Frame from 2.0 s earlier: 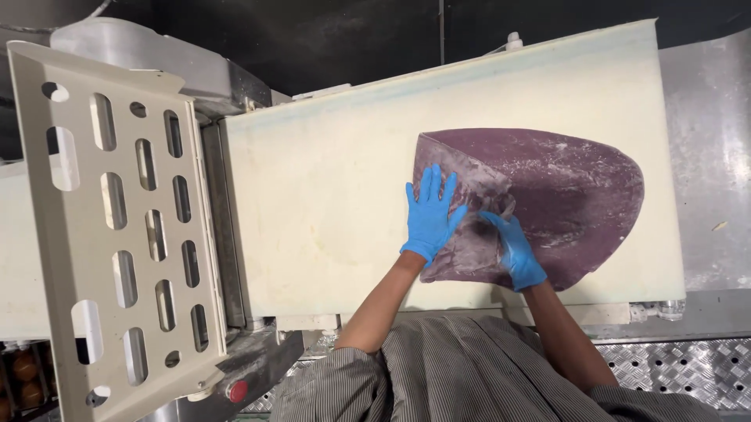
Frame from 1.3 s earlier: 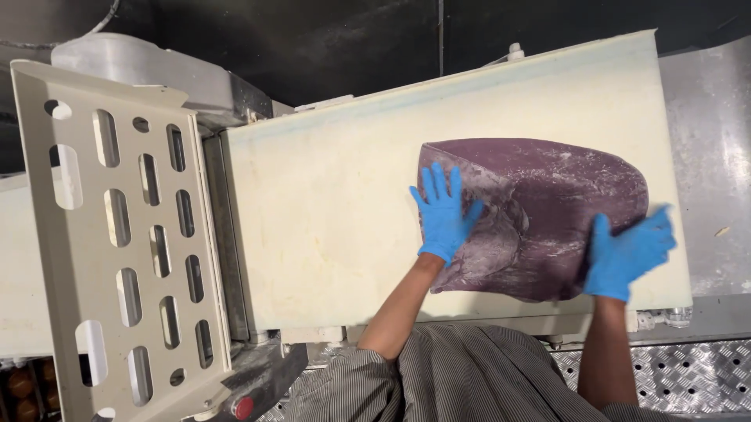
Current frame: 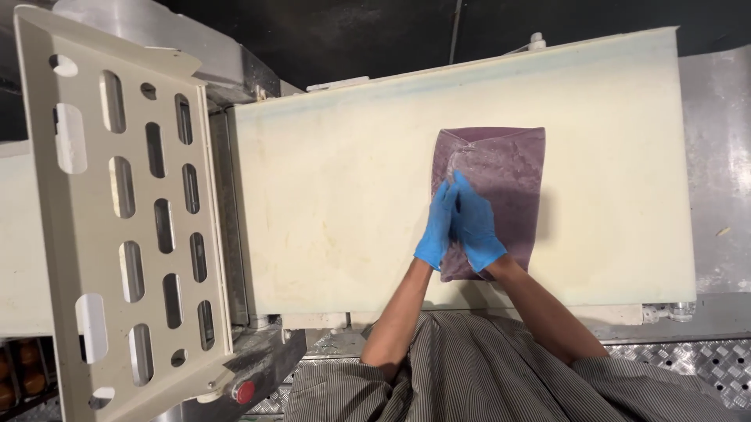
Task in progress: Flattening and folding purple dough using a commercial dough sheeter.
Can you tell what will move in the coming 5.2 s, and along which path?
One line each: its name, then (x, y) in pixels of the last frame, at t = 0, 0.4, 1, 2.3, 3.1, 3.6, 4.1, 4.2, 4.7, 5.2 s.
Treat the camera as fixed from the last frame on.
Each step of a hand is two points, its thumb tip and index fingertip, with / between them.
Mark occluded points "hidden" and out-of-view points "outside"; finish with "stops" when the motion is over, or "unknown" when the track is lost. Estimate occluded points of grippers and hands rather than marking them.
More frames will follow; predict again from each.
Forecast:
purple dough: (490, 202) (486, 205) (519, 206) (491, 202) (491, 206) (389, 192) (378, 209) stops
left hand: (448, 190)/(453, 179) (463, 187)/(464, 178) (531, 229)/(527, 207) (462, 200)/(454, 183) (474, 180)/(452, 157) (382, 234)/(349, 207) (439, 275)/(436, 265) (423, 268)/(416, 262) (326, 207)/(314, 214) (318, 209)/(320, 221)
right hand: (451, 197)/(455, 174) (463, 203)/(466, 188) (602, 215)/(600, 188) (478, 222)/(479, 207) (513, 174)/(521, 164) (410, 184)/(405, 155) (454, 170)/(441, 159) (455, 170)/(446, 164) (302, 200)/(308, 175) (289, 198)/(303, 186)

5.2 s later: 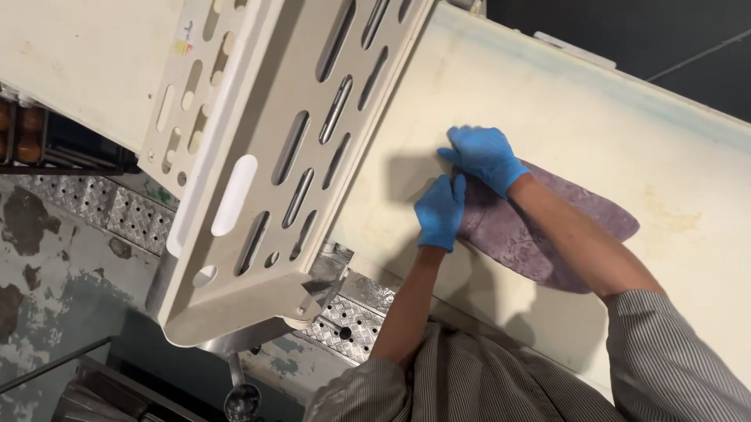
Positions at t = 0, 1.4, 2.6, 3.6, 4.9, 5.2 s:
left hand: (461, 177)/(449, 188) (473, 190)/(448, 158) (479, 159)/(474, 160) (506, 159)/(503, 146) (529, 270)/(548, 230) (520, 259)/(555, 243)
right hand: (443, 150)/(461, 144) (449, 146)/(466, 143) (539, 189)/(552, 180) (587, 191)/(611, 162) (538, 276)/(560, 236) (542, 282)/(569, 240)

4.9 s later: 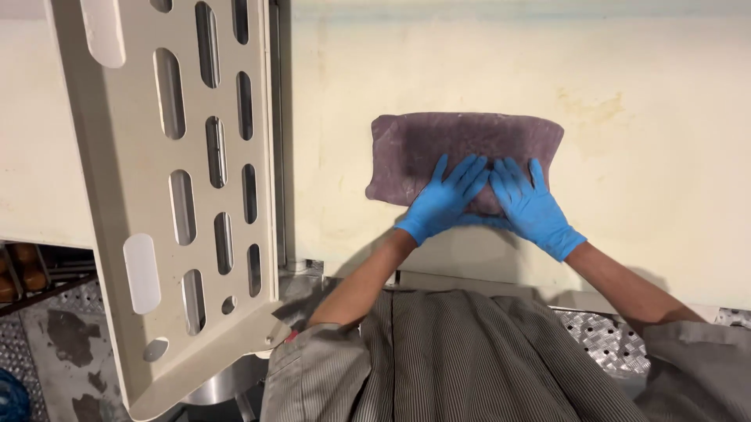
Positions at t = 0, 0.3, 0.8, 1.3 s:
left hand: (482, 215)/(483, 171) (473, 206)/(496, 179) (490, 208)/(515, 182) (515, 212)/(549, 201)
right hand: (491, 217)/(495, 172) (497, 221)/(506, 172) (520, 214)/(515, 169) (534, 130)/(542, 123)

